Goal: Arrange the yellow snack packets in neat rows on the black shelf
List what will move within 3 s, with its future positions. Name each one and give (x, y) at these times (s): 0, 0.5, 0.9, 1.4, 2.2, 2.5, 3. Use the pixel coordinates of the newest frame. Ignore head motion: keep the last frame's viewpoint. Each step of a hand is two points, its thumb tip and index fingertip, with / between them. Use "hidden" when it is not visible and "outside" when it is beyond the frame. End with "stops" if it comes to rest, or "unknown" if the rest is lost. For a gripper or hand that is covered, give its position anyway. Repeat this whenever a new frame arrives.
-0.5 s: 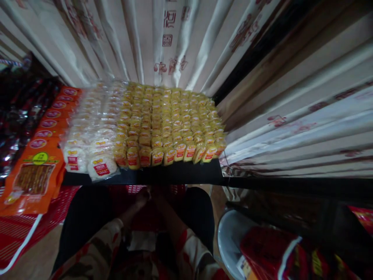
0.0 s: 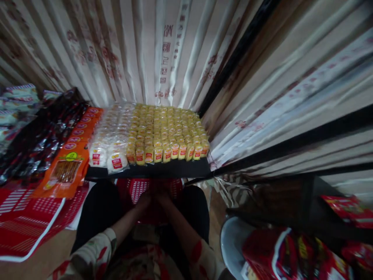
yellow snack packet with red label: hidden (161, 196) (168, 194) (173, 192) (193, 170) (202, 157) (208, 155)
left hand: (152, 195)/(157, 193) (156, 199)/(162, 195) (161, 199)/(165, 186) (169, 191)/(170, 182) (196, 171)/(195, 163) (205, 163)/(207, 157) (212, 156)/(212, 153)

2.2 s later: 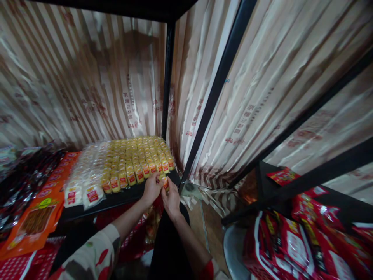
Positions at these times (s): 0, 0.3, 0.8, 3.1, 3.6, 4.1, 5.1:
yellow snack packet with red label: (164, 182) (169, 169) (174, 166) stops
yellow snack packet with red label: hidden hidden hidden hidden hidden (133, 213) (148, 204)
left hand: (162, 181)/(161, 175) (168, 171)/(169, 167) (172, 165)/(173, 163) unknown
right hand: (165, 188)/(166, 177) (167, 186)/(173, 172) (170, 181)/(175, 169) unknown

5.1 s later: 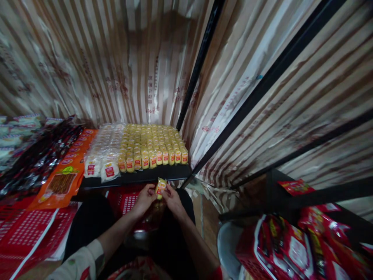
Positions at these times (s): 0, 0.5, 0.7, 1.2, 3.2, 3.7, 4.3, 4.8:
yellow snack packet with red label: (160, 188) (163, 168) (162, 163) stops
yellow snack packet with red label: hidden hidden hidden hidden hidden (151, 194) (152, 191) (160, 191)
left hand: (157, 195)/(157, 190) (160, 175)/(160, 170) (158, 175)/(159, 170) (158, 173)/(162, 167) unknown
right hand: (160, 190)/(159, 185) (166, 170)/(168, 167) (165, 166)/(167, 163) (165, 165)/(165, 162) (150, 186)/(149, 187) (153, 187)/(152, 194) (153, 190)/(156, 189) (161, 193)/(164, 188)

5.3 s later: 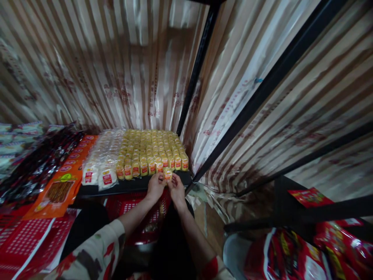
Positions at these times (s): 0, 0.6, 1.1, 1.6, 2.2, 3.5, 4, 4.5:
yellow snack packet with red label: (168, 174) (167, 169) (167, 168) stops
left hand: (164, 181)/(166, 177) (159, 178)/(161, 171) (157, 178)/(157, 167) (157, 178)/(158, 168) (158, 177)/(158, 168) (142, 214)/(141, 216) unknown
right hand: (168, 180)/(170, 174) (171, 172)/(171, 168) (170, 172)/(169, 170) (168, 172)/(169, 166) (166, 170)/(168, 165) unknown

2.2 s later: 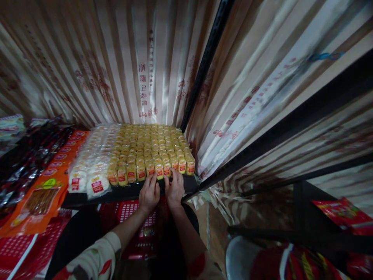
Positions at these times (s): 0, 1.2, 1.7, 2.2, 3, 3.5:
yellow snack packet with red label: hidden hidden hidden hidden (175, 194) (178, 173)
left hand: (157, 185)/(158, 173) (139, 221)/(139, 223) unknown

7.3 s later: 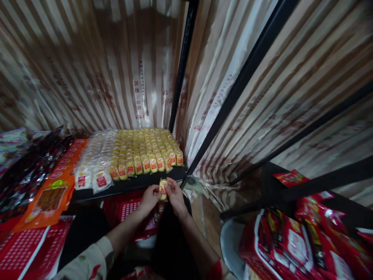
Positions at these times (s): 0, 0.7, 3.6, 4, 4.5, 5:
yellow snack packet with red label: (164, 188) (176, 162) (174, 164) stops
left hand: (162, 192)/(162, 189) (175, 167)/(174, 166) unknown
right hand: (165, 184)/(167, 179) (178, 174)/(177, 165) (143, 210)/(138, 207) (142, 208)/(143, 200) (144, 206)/(142, 201) (144, 194)/(143, 196)

